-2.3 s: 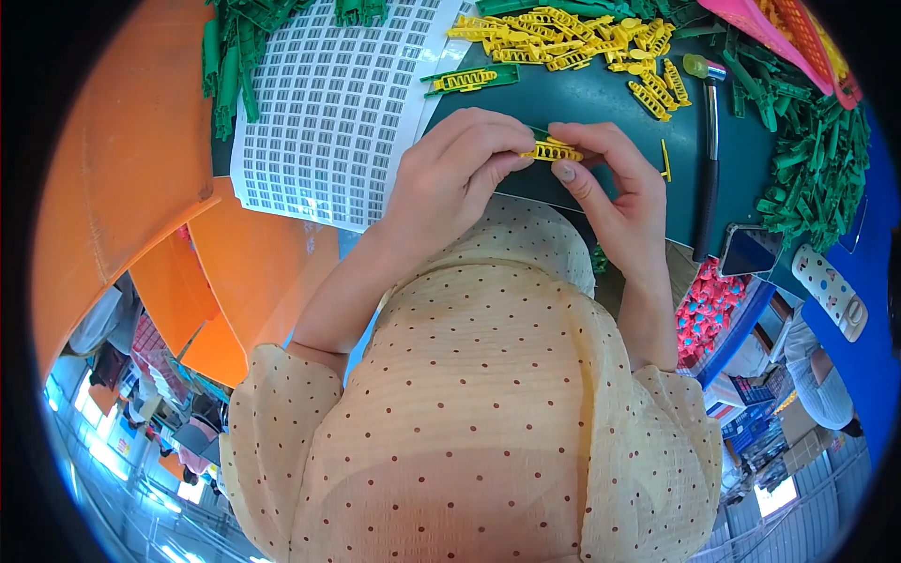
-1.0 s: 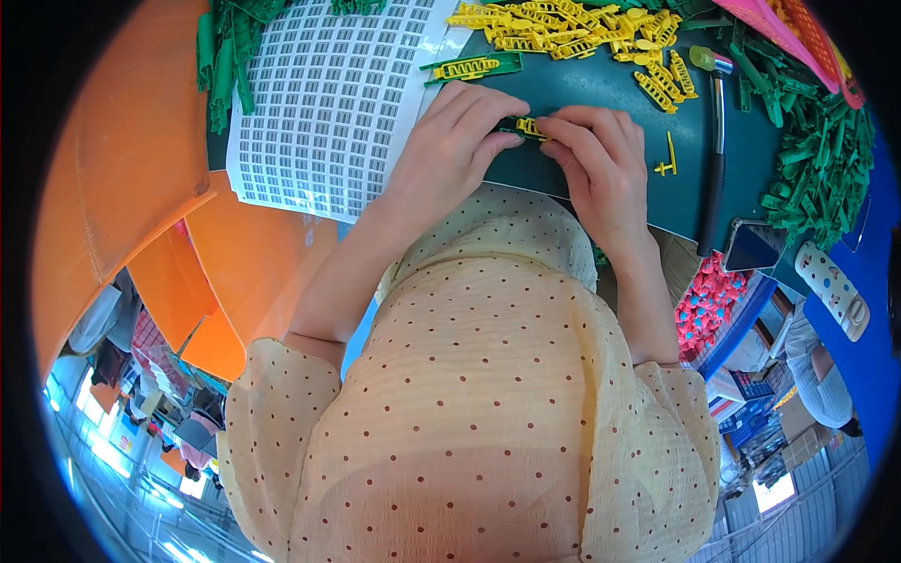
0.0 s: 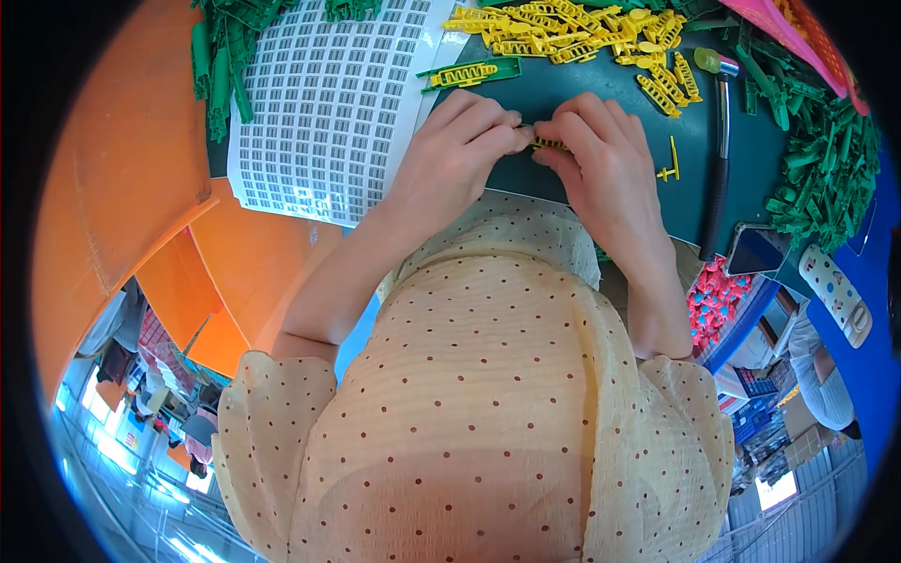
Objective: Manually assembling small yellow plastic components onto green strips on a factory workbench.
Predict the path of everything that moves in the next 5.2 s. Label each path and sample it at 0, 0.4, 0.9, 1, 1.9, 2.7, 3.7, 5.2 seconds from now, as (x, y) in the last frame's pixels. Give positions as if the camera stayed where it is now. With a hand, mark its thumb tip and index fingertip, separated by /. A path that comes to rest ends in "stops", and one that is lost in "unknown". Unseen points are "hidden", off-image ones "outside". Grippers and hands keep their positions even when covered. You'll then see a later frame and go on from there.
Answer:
yellow plastic ladder piece: (546, 142) (532, 140) (398, 60) stops
green plastic strip: (535, 144) (524, 133) (416, 64) stops
green plastic strip: hidden hidden outside outside (532, 140) (532, 146) (503, 144) (484, 95)
yellow plastic ladder piece: hidden hidden hidden hidden (573, 56) (546, 127) (509, 142) (471, 97)
left hand: (511, 148)/(520, 138) (492, 150)/(510, 138) (406, 64)/(391, 45) (396, 25)/(376, 14) (501, 160)/(489, 158) (504, 135)/(501, 121) (491, 157)/(499, 127) (437, 120)/(452, 95)
right hand: (546, 153)/(544, 131) (544, 157)/(542, 133) (562, 141)/(558, 125) (557, 146)/(553, 130) (568, 62)/(569, 38) (552, 153)/(570, 90) (539, 158)/(525, 136) (526, 139)/(519, 116)

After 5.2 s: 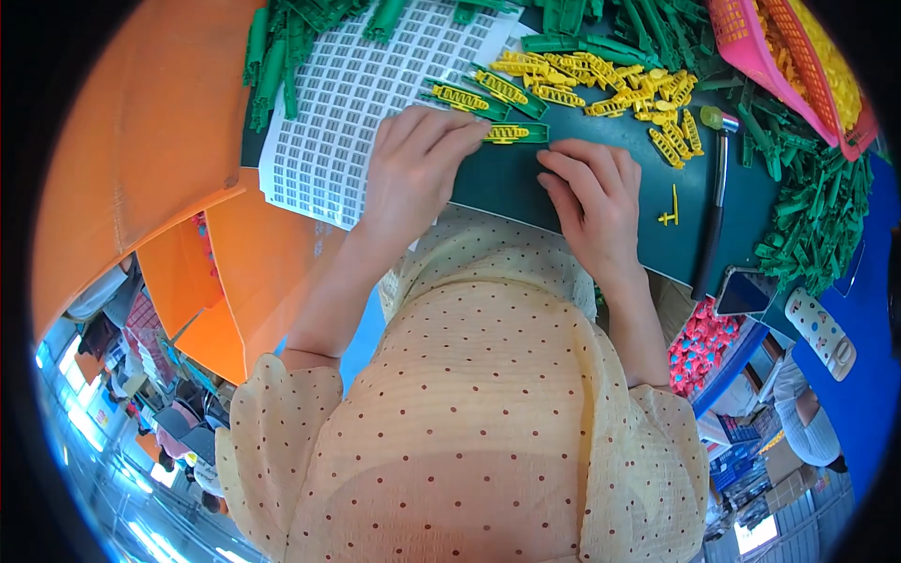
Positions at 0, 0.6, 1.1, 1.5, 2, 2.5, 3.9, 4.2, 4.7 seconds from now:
green plastic strip: (386, 17) (385, 8) (371, 11) (404, 28) (558, 189) hidden (536, 194) (537, 182) (542, 182)
yellow plastic ladder piece: (608, 107) (608, 107) (610, 130) (624, 159) (616, 165) (593, 192) (546, 191) stops
left hand: (470, 150)/(488, 129) (374, 34)/(359, 21) (354, 37)/(342, 31) (359, 58)/(357, 44) (519, 170)/(515, 160) (566, 217)/(573, 181) (513, 200)/(529, 183) (506, 201)/(531, 189) (522, 203)/(522, 193)
right hand: (547, 178)/(544, 156) (599, 159)/(599, 144) (599, 131)/(604, 114) (624, 172)/(632, 159) (608, 173)/(617, 144) (579, 212)/(597, 153) (555, 205)/(548, 178) (556, 204)/(553, 183) (557, 202)/(554, 183)

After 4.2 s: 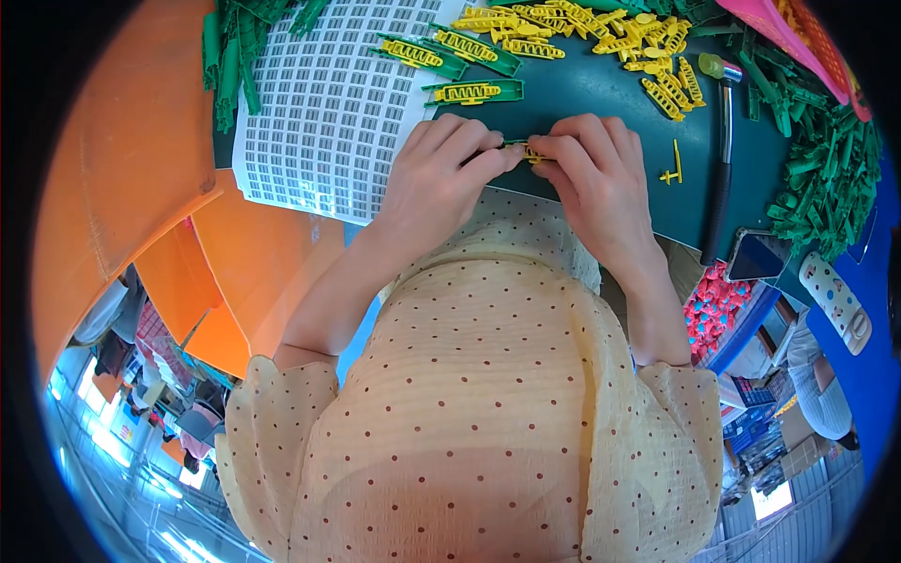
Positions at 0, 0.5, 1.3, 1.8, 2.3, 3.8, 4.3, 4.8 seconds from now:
green plastic strip: (517, 145) (522, 145) (494, 110) (507, 108) stops
yellow plastic ladder piece: (534, 155) (534, 153) (480, 112) (491, 108) stops
green plastic strip: (310, 14) (310, 14) outside (544, 149) (553, 155) (540, 160) (537, 162) (536, 150)
yellow plastic ladder piece: hidden hidden hidden hidden (608, 54) (541, 155) (541, 158) (546, 162)
left hand: (489, 168)/(514, 153) (507, 169)/(505, 159) (319, 28)/(306, 27) (497, 167)/(488, 161) (508, 154)/(513, 132) (514, 170)/(528, 140) (510, 167)/(525, 149) (501, 178)/(528, 156)
right hand: (544, 167)/(537, 144) (545, 164)/(540, 144) (523, 127)/(529, 114) (609, 57)/(615, 40) (603, 59)/(598, 32) (557, 168)/(546, 142) stops

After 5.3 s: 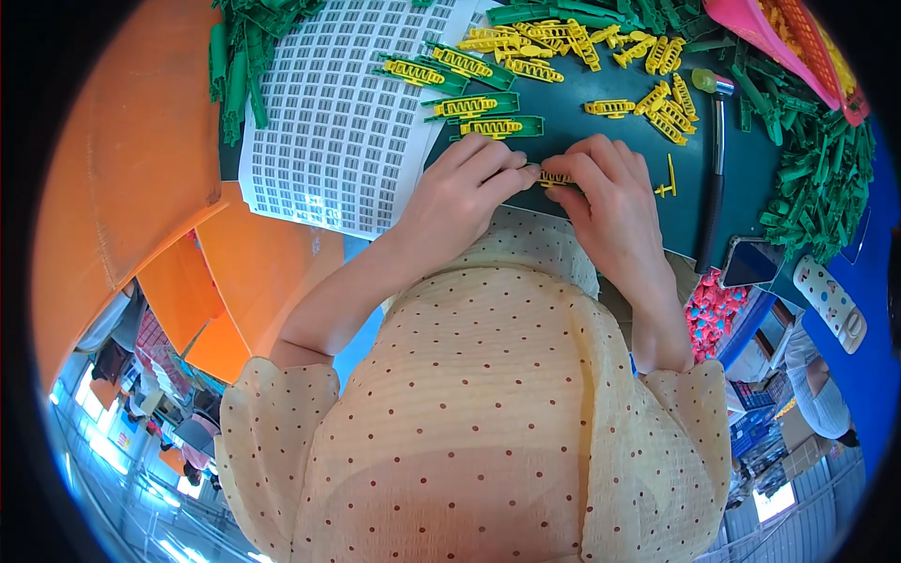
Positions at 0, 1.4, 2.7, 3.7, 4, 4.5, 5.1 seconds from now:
green plastic strip: (549, 179) (503, 129) stops
yellow plastic ladder piece: (555, 177) (489, 130) stops
green plastic strip: hidden outside (547, 169) (541, 167) (541, 167) (541, 167) (558, 193)
yellow plastic ladder piece: hidden hidden hidden (541, 117) (581, 140) (592, 144) (589, 171)
left hand: (506, 188)/(528, 174) outside (500, 157)/(485, 150) (517, 124)/(515, 87) (534, 149)/(531, 127) (497, 161)/(499, 139) (530, 226)/(537, 199)
right hand: (556, 191)/(551, 170) (567, 135)/(570, 124) (574, 79)/(577, 67) (556, 127)/(553, 93) (572, 156)/(583, 120) (590, 168)/(598, 145) (596, 190)/(601, 175)

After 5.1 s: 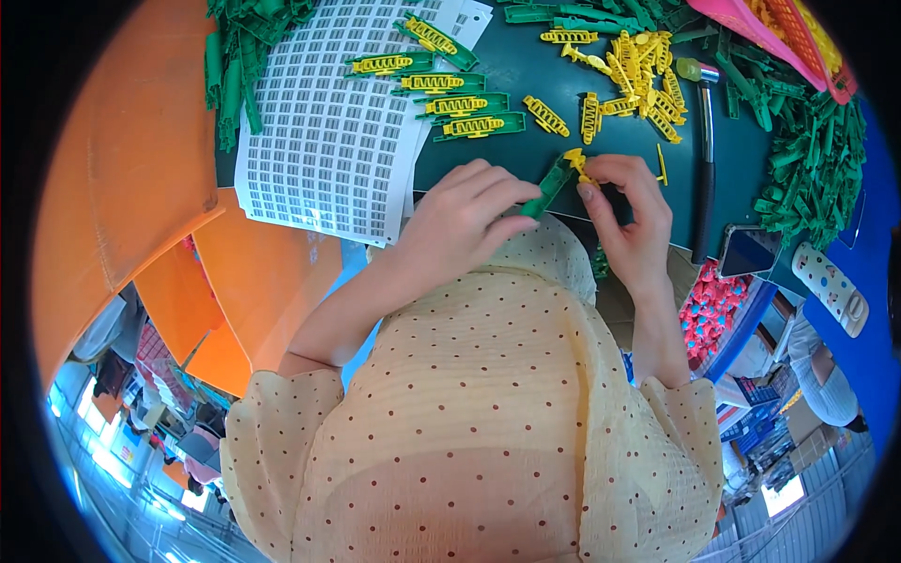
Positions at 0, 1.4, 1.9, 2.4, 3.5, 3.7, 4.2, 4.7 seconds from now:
green plastic strip: (549, 189) (544, 181) (545, 170) (507, 137) (497, 144) stops
yellow plastic ladder piece: (579, 165) (547, 181) (555, 178) (490, 137) (487, 148) stops
yellow plastic ladder piece: (546, 115) (546, 115) (546, 115) (537, 98) (584, 71) stops
green plastic strip: hidden hidden hidden hidden (407, 16) (561, 160) (566, 185) hidden
yellow plastic ladder piece: (590, 117) (590, 117) (590, 117) hidden (608, 112) (627, 115) (579, 169) (585, 175)
left hand: (523, 222)/(529, 195) (525, 187)/(537, 168) (522, 190)/(532, 178) (460, 145)/(460, 127) (391, 57)/(374, 59) (512, 172)/(504, 167) (555, 196)/(546, 143) (538, 180)/(544, 165)
right hand: (587, 184)/(591, 169) (559, 193)/(554, 173) (557, 191)/(556, 168) (542, 118)/(536, 82) (601, 129)/(609, 112) (621, 132)/(631, 112) (579, 181)/(591, 153) (576, 189)/(586, 141)

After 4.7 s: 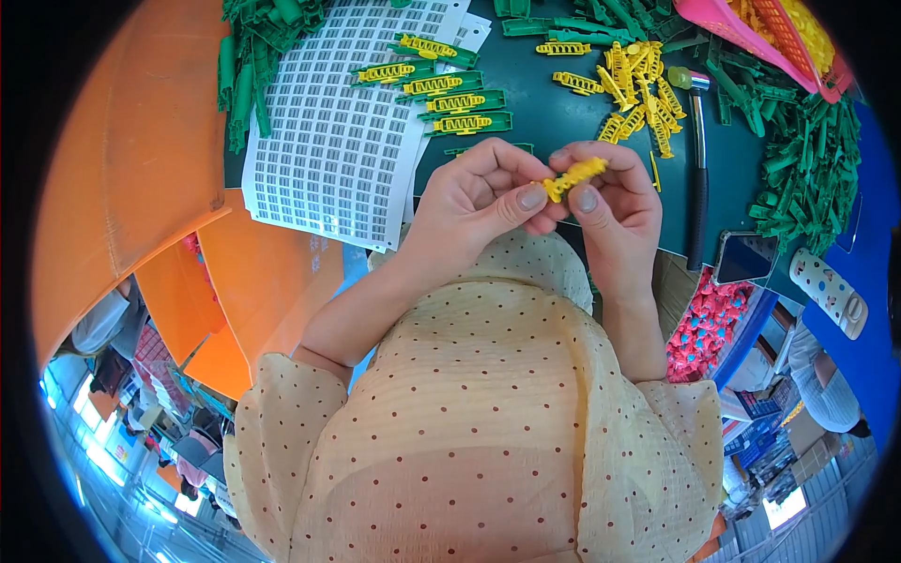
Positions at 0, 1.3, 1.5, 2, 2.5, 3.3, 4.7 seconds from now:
green plastic strip: hidden (567, 194) (570, 197) (585, 200) (571, 203) (557, 205) (506, 131)
yellow plastic ladder piece: (574, 177) (587, 198) (592, 182) (617, 195) (574, 198) (561, 202) (495, 134)
left hand: (531, 185)/(538, 171) (546, 234)/(552, 207) (544, 233)/(558, 209) (547, 211)/(562, 184) (542, 207)/(557, 187) (532, 206)/(527, 205) (336, 7)/outside
right hand: (568, 193)/(577, 148) (590, 214)/(597, 191) (588, 199)/(598, 176) (610, 208)/(626, 187) (576, 211)/(576, 188) (562, 217)/(562, 190) (577, 174)/(578, 162)

